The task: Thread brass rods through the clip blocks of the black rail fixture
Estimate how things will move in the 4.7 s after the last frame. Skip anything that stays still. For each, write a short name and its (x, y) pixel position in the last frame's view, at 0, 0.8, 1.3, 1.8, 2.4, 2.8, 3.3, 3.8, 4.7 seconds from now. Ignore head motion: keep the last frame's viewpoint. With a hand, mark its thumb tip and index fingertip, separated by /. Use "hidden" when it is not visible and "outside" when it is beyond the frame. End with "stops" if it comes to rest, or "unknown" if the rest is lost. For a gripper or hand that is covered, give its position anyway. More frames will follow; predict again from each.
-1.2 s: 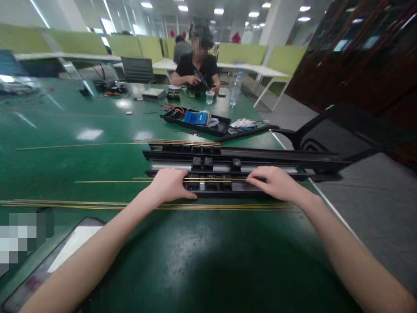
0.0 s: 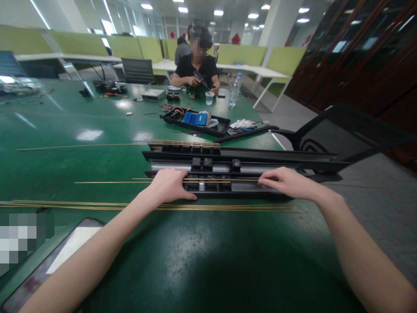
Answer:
right hand: (260, 182)/(260, 188) (269, 182)/(270, 188) (273, 179)/(271, 182) (233, 179)/(232, 184) stops

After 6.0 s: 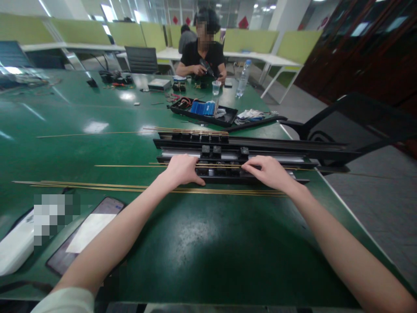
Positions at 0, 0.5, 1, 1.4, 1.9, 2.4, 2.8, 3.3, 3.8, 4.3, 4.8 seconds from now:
right hand: (244, 166)/(243, 171) (246, 166)/(245, 171) (254, 167)/(252, 172) (260, 168)/(259, 174) (268, 169)/(268, 175) (273, 168)/(272, 175) (276, 168)/(277, 173) (279, 167)/(278, 171) (261, 162)/(259, 164) (244, 165)/(243, 170) (240, 166)/(239, 170)

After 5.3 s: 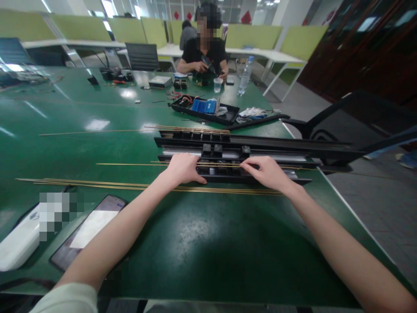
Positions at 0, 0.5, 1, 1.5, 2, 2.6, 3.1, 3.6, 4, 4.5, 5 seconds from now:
right hand: (242, 165)/(241, 169) (243, 165)/(243, 171) (244, 165)/(245, 171) (247, 166)/(248, 172) (253, 166)/(254, 173) (259, 167)/(260, 174) (264, 166)/(265, 174) (267, 167)/(269, 175) (269, 167)/(270, 174) (272, 168)/(272, 174) (277, 168)/(275, 171)

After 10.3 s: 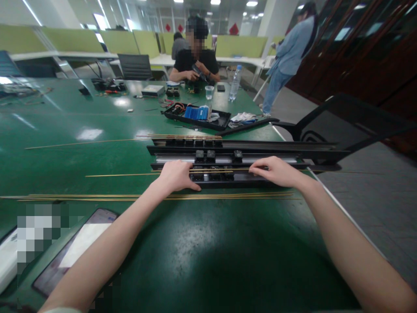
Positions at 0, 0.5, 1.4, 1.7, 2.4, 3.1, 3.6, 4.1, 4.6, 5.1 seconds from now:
right hand: (251, 169)/(250, 174) (254, 170)/(253, 175) (256, 171)/(255, 176) (256, 171)/(255, 176) (258, 171)/(259, 177) (261, 171)/(262, 177) (263, 171)/(264, 176) (264, 171)/(267, 176) (267, 170)/(269, 176) (268, 170)/(272, 176)

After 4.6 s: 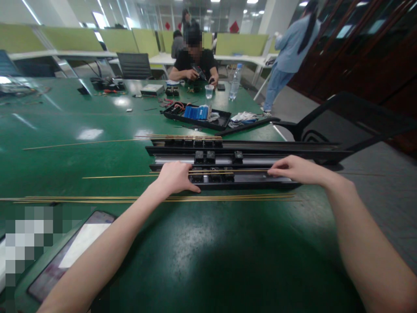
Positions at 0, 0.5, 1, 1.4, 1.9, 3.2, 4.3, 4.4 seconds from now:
right hand: (268, 172)/(270, 178) (269, 172)/(273, 178) (272, 172)/(276, 177) (274, 171)/(281, 178) (277, 170)/(288, 178) (235, 169)/(235, 174) stops

